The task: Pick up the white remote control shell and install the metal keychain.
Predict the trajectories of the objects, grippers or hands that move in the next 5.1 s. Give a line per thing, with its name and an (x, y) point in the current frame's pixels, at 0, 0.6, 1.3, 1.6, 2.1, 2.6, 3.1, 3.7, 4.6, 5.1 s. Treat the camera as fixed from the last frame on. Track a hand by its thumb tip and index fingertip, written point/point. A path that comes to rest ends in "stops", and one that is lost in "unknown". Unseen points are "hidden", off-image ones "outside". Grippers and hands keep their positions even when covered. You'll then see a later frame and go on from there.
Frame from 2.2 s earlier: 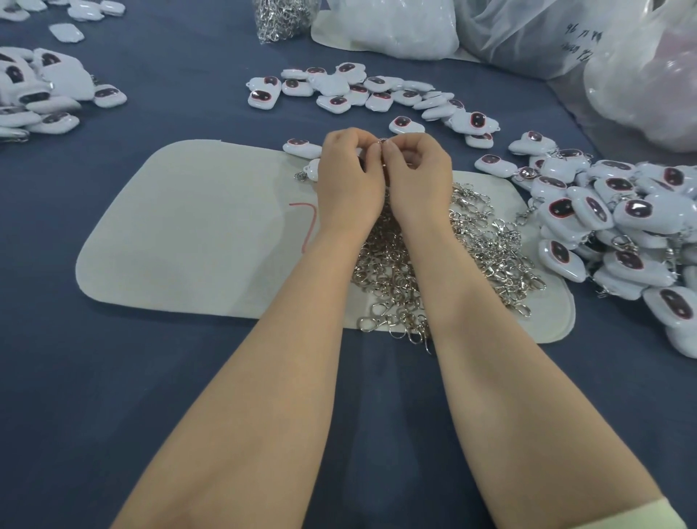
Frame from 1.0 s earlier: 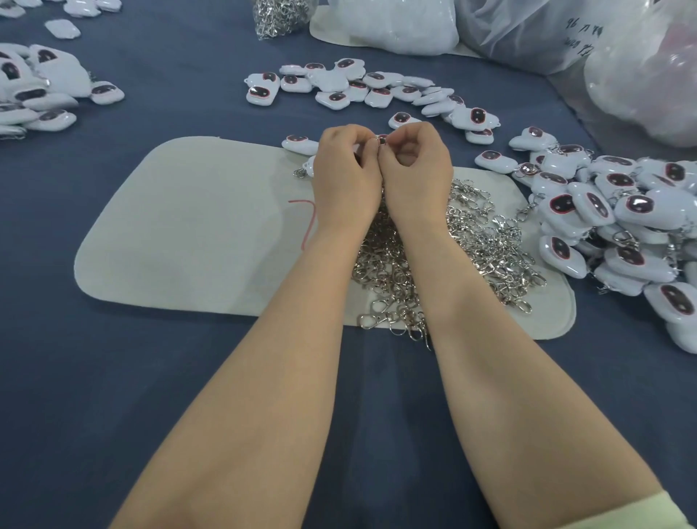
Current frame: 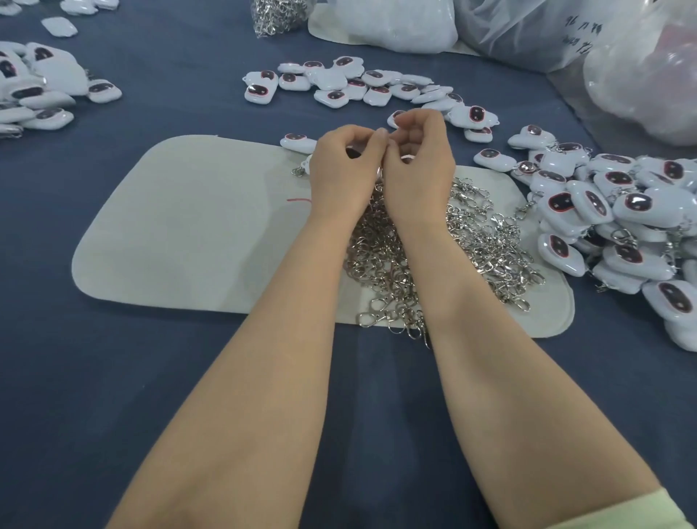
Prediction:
white remote shell with dark red oval: (357, 151) (350, 149) (356, 152) (356, 151) (354, 151) (357, 151) (372, 144) (374, 144) (374, 149) (362, 141)
metal keychain clasp: (389, 133) (379, 135) (381, 136) (381, 135) (376, 136) (377, 137) (397, 145) (397, 148) (395, 146) (388, 138)
left hand: (381, 131)/(386, 143) (371, 135)/(378, 137) (371, 136)/(376, 139) (370, 135)/(375, 137) (362, 139)/(371, 140) (363, 142)/(370, 142) (378, 147)/(355, 119) (381, 148)/(383, 115) (378, 150)/(377, 120) (370, 148)/(374, 120)
right hand: (392, 143)/(394, 124) (382, 142)/(387, 136) (387, 142)/(391, 135) (387, 143)/(390, 136) (382, 145)/(383, 137) (382, 151)/(381, 143) (404, 147)/(401, 143) (407, 144)/(404, 138) (403, 148)/(397, 143) (395, 148)/(388, 133)

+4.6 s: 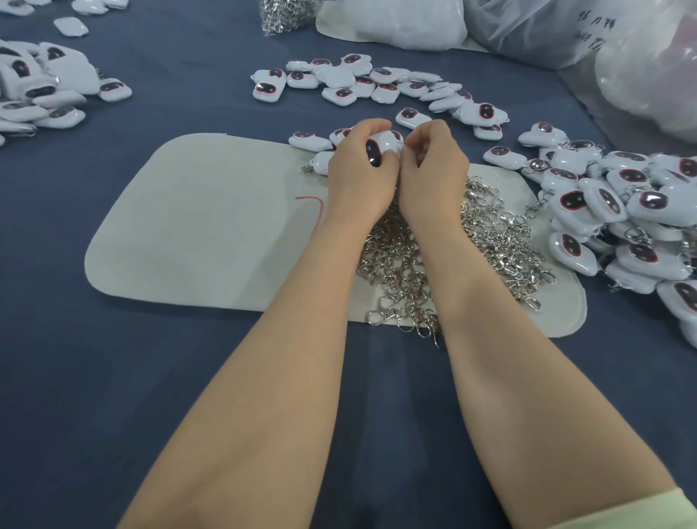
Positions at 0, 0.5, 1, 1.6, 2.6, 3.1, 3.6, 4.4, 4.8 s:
white remote shell with dark red oval: (382, 147) (370, 139) (373, 141) (369, 131) (372, 131) (374, 122) (373, 132) (375, 113) (358, 125)
metal keychain clasp: (404, 144) (397, 136) (397, 130) (394, 137) (393, 126) (393, 140) (393, 123) (393, 140) (385, 129)
left hand: (387, 148)/(386, 118) (378, 146)/(383, 118) (376, 144)/(363, 131) (373, 143)/(374, 109) (366, 132)/(361, 115) (372, 131)/(382, 87) (364, 137)/(371, 132) (375, 116)/(368, 100) (349, 123)/(347, 126)
right hand: (412, 146)/(406, 141) (404, 146)/(397, 131) (405, 134)/(399, 128) (407, 140)/(397, 141) (400, 127)/(395, 125) (400, 142)/(395, 150) (398, 130)/(395, 125) (402, 133)/(397, 137) (388, 142)/(384, 130)

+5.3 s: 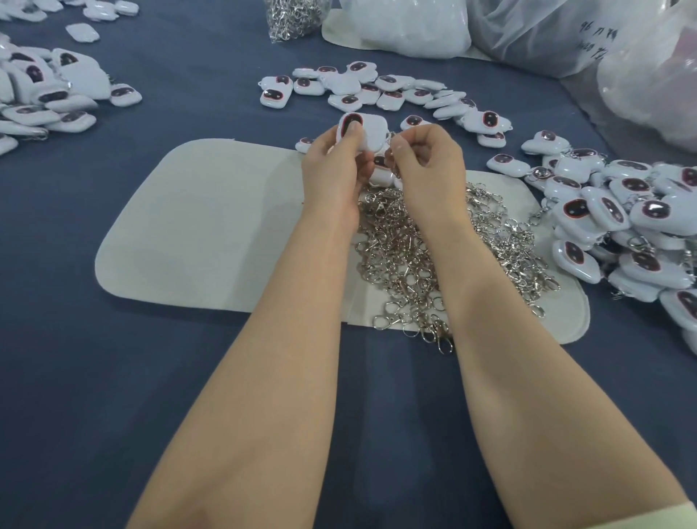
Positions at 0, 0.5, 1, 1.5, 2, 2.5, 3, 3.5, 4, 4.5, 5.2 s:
white remote shell with dark red oval: (363, 132) (378, 125) (370, 130) (366, 137) (363, 127) (371, 121) (469, 116) (517, 178) stops
white remote shell with dark red oval: hidden hidden hidden hidden hidden hidden (412, 181) (410, 176) (403, 131) (338, 131) (374, 149)
metal keychain clasp: hidden hidden hidden hidden hidden hidden hidden hidden hidden (359, 198) (425, 131)
left hand: (357, 130)/(356, 128) (381, 124)/(378, 111) (359, 130)/(365, 139) (358, 135)/(363, 141) (358, 127)/(354, 120) (372, 118)/(367, 103) (354, 128)/(357, 115) (335, 137)/(342, 127) (394, 126)/(395, 128) (329, 127)/(333, 132) (387, 128)/(404, 138)
right hand: (397, 139)/(397, 141) (400, 149)/(395, 153) (393, 137)/(394, 133) (392, 134)/(396, 136) (390, 144)/(392, 148) (394, 146)/(391, 149) (450, 134)/(449, 141) (411, 167)/(430, 155) (416, 120)/(422, 125) (357, 201)/(362, 195) (431, 130)/(431, 119)

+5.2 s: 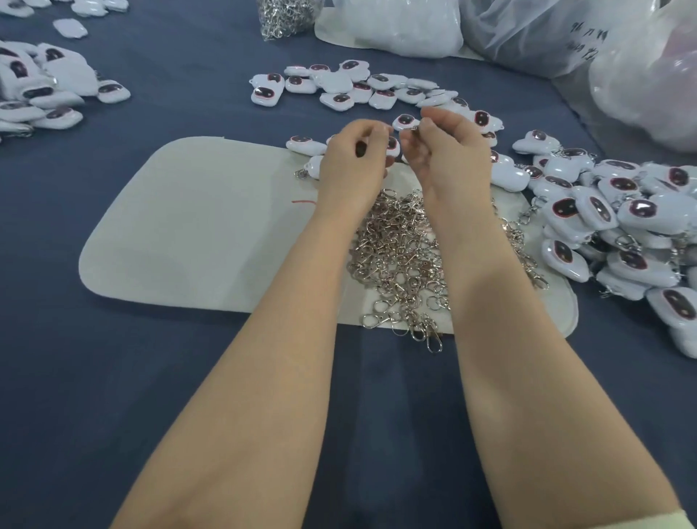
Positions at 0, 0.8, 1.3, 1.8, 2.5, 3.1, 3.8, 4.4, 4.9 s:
metal keychain clasp: (415, 130) (396, 132) (392, 137) (393, 140) (381, 138) (391, 141) (388, 138) (385, 141) (383, 142)
left hand: (377, 127)/(395, 137) (385, 139)/(394, 134) (386, 143)/(396, 136) (383, 136)/(388, 141) (372, 139)/(380, 139) (387, 138)/(391, 144) (379, 135)/(383, 140) (375, 141)/(381, 143) (369, 147)/(376, 148)
right hand: (421, 128)/(421, 118) (408, 144)/(402, 127) (402, 143)/(404, 130) (410, 140)/(403, 127) (387, 142)/(382, 142) (404, 138)/(384, 131) (397, 140)/(387, 138) (399, 145)/(394, 134) (391, 152)/(386, 142)

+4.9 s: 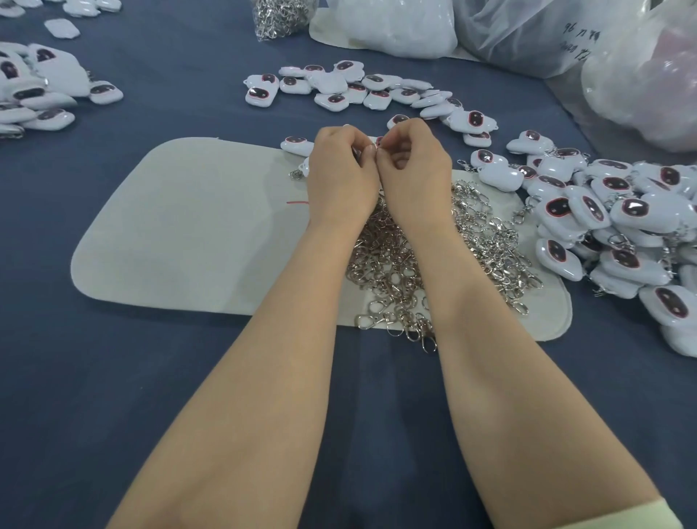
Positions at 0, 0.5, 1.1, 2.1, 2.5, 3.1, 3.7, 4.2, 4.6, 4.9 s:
white remote shell with dark red oval: (358, 153) (360, 154) (375, 148) (369, 147) (366, 146) (357, 136) (360, 134) (357, 142) (364, 123) (349, 126)
metal keychain clasp: (378, 143) (381, 142) (399, 149) (390, 147) (384, 138) (387, 136) (387, 138) (381, 137) (382, 141) (378, 132)
left hand: (364, 148)/(370, 149) (371, 148)/(376, 147) (380, 156)/(378, 131) (377, 152)/(371, 131) (362, 147)/(365, 134) (361, 136)/(355, 117) (365, 133)/(357, 114) (354, 138)/(347, 130) (362, 125)/(366, 95) (346, 122)/(336, 104)
right hand: (386, 153)/(381, 143) (389, 156)/(385, 151) (411, 151)/(405, 145) (404, 156)/(396, 148) (389, 145)/(384, 137) (398, 139)/(392, 140) (391, 146)/(385, 136) (391, 137)/(386, 137) (390, 140)/(384, 145) (380, 142)/(377, 136)

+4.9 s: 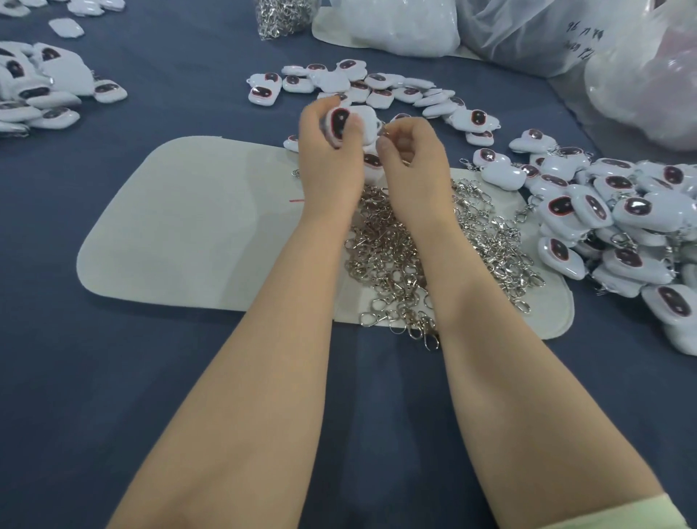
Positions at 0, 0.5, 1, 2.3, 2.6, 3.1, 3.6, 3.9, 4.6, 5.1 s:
white remote shell with dark red oval: (352, 124) (364, 134) (354, 126) (353, 132) (352, 125) (361, 123) (374, 126) (542, 166) (538, 158) (538, 158)
white remote shell with dark red oval: (373, 168) (373, 168) (373, 168) (373, 168) (373, 168) (373, 168) (373, 168) (373, 168) (384, 161) (347, 121)
left hand: (349, 121)/(339, 102) (358, 130)/(361, 134) (355, 127)/(351, 103) (350, 128)/(344, 113) (354, 125)/(348, 101) (360, 123)/(358, 97) (361, 121)/(359, 85) (320, 132)/(325, 112) (323, 132)/(324, 117) (350, 122)/(336, 122)
right hand: (383, 141)/(380, 135) (388, 128)/(387, 128) (390, 136)/(385, 141) (394, 132)/(388, 137) (393, 137)/(387, 141) (394, 144)/(385, 148) (377, 135)/(384, 145) (480, 142)/(496, 132) (378, 158)/(388, 133) (365, 158)/(369, 152)

